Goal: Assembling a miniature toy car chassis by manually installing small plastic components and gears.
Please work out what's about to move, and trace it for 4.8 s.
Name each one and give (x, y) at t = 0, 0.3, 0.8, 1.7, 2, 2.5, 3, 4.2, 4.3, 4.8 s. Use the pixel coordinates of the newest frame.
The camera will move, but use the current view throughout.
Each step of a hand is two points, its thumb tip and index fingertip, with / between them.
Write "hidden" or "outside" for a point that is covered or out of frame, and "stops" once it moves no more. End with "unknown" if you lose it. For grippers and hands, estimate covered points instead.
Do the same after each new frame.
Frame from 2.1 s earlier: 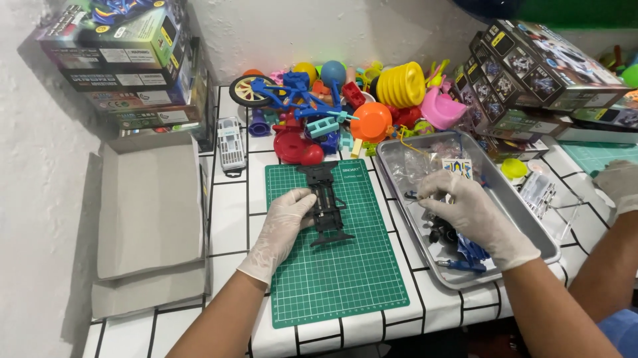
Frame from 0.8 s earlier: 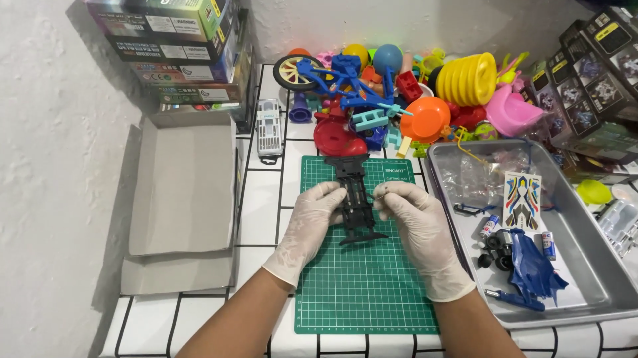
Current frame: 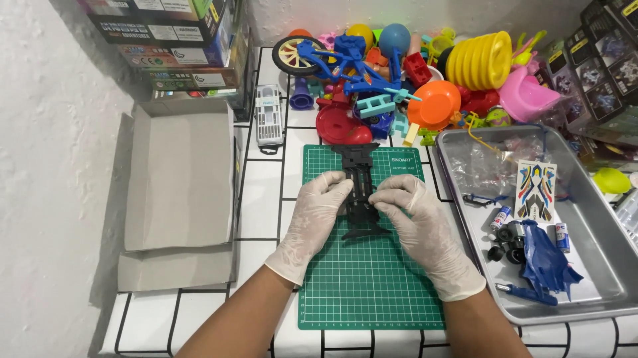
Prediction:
black toy car chassis: (360, 192) (360, 193) (360, 193) (359, 194) (360, 194) (358, 192) (351, 184) (348, 188) (346, 188) (340, 186)
small metal contact clip: (370, 202) (368, 203) (367, 204) (362, 210) (365, 209) (361, 207) (351, 201) (348, 205) (346, 206) (340, 204)
left hand: (352, 183)/(356, 180) (351, 183)/(355, 179) (353, 183)/(357, 180) (353, 183)/(354, 181) (354, 184)/(356, 183) (352, 181)/(354, 178) (343, 173)/(346, 171) (342, 166)/(354, 169) (338, 171)/(350, 174) (336, 162)/(346, 163)
right hand: (375, 203)/(371, 199) (372, 206)/(370, 202) (369, 207)/(370, 203) (368, 215)/(365, 210) (369, 211)/(366, 209) (376, 210)/(373, 187) (353, 236)/(359, 177) (347, 239)/(351, 185) (347, 240)/(352, 186) (365, 210)/(362, 178)

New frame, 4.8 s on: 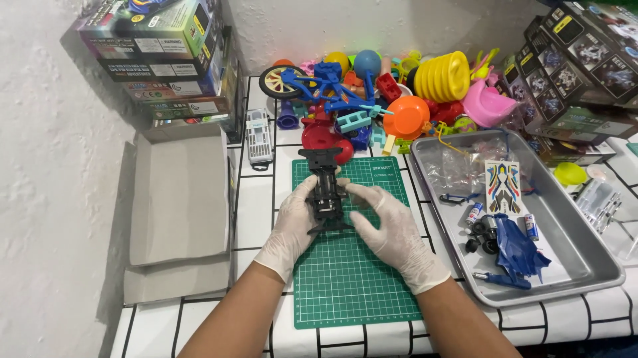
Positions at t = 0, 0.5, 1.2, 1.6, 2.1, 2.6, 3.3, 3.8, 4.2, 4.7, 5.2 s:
black toy car chassis: (325, 192) (334, 196) (342, 201) (338, 201) (334, 199) (338, 202) (325, 203) (322, 210) (323, 216) stops
small silver motor with blue cap: (489, 222) (489, 222) (493, 218) (495, 215) (459, 192) (472, 205) (463, 205) (457, 206) (387, 196) (353, 183) (370, 182)
small metal contact clip: (326, 208) (334, 214) (341, 219) (338, 219) (334, 216) (336, 219) hidden hidden hidden hidden hidden
left hand: (320, 171)/(329, 171) (327, 178)/(343, 180) (330, 184)/(353, 183) (327, 183)/(352, 184) (323, 182)/(349, 184) (327, 188)/(325, 182) (313, 191)/(317, 196) (312, 197)/(310, 203) (315, 202)/(308, 203) (344, 191)/(345, 176) (332, 191)/(333, 177)
right hand: (349, 212)/(344, 183) (395, 230)/(391, 231) (488, 217)/(496, 230) (494, 215)/(494, 218) (469, 191)/(458, 180) (464, 214)/(465, 203) (479, 233)/(473, 221) (448, 217)/(453, 206) (369, 208)/(381, 188) (342, 194)/(349, 179) (364, 189)/(366, 173)

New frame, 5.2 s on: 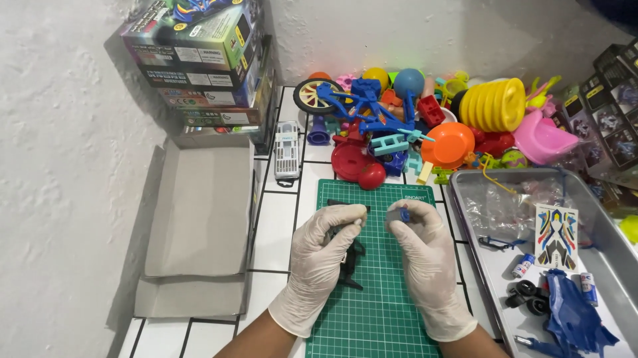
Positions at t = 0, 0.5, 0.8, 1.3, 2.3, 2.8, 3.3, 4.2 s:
small silver motor with blue cap: (400, 215) (385, 236) (386, 234) (382, 235) (380, 237) (380, 237) (383, 238) (395, 225)
tiny white gear: (358, 222) (366, 230) (369, 230) (368, 228) (360, 224) (364, 229) hidden hidden
left hand: (359, 226)/(361, 211) (366, 233)/(368, 218) (367, 236)/(369, 220) (364, 234)/(361, 228) (360, 229)/(360, 221) (363, 234)/(362, 228) (367, 236)/(364, 230) (375, 232)/(376, 221)
right hand: (393, 223)/(396, 205) (382, 246)/(392, 224) (384, 245)/(394, 222) (377, 246)/(386, 221) (372, 248)/(379, 220) (372, 245)/(379, 221) (375, 246)/(379, 223) (388, 234)/(384, 211)

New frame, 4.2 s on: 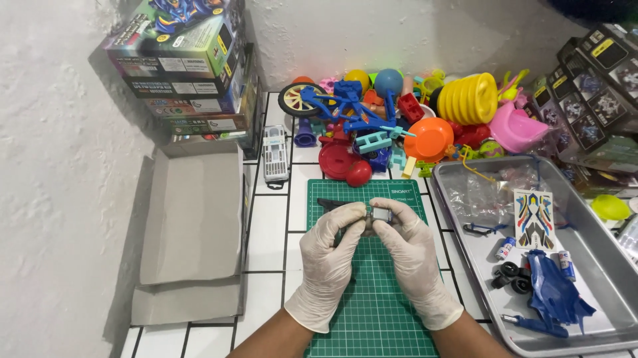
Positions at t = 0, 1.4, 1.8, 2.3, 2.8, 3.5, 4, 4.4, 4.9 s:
small silver motor with blue cap: (381, 214) (378, 254) hidden hidden hidden hidden (385, 242) (371, 240) (370, 232)
tiny white gear: hidden hidden hidden hidden hidden hidden (381, 242) (369, 243) (366, 233)
left hand: (362, 221)/(362, 211) (367, 226)/(372, 222) (376, 253)/(383, 248) (381, 259)/(383, 249) (382, 257)/(381, 251) (388, 259)/(390, 241) (378, 254)/(368, 234) (366, 244)/(361, 234) (344, 224)/(346, 209)
right hand: (375, 223)/(371, 202) (391, 237)/(385, 214) (381, 251)/(375, 246) (378, 252)/(375, 252) (375, 252)/(373, 253) (384, 249)/(376, 252) (401, 236)/(374, 229) (381, 233)/(367, 242) (384, 231)/(368, 231)

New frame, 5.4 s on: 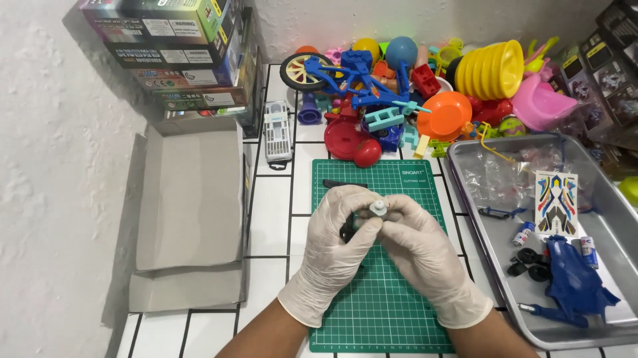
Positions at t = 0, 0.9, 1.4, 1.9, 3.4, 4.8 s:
small silver motor with blue cap: (378, 209) (371, 212) (370, 211) (372, 214) (352, 185) (345, 240)
left hand: (378, 216)/(381, 203) (380, 214)/(376, 199) (377, 212)/(372, 199) (380, 213)/(374, 200) (321, 211)/(309, 213) (327, 225)/(320, 235)
right hand: (383, 225)/(376, 208) (392, 212)/(385, 208) (379, 221)/(379, 205) (385, 214)/(376, 205) (351, 190)/(352, 173) (350, 245)/(341, 233)

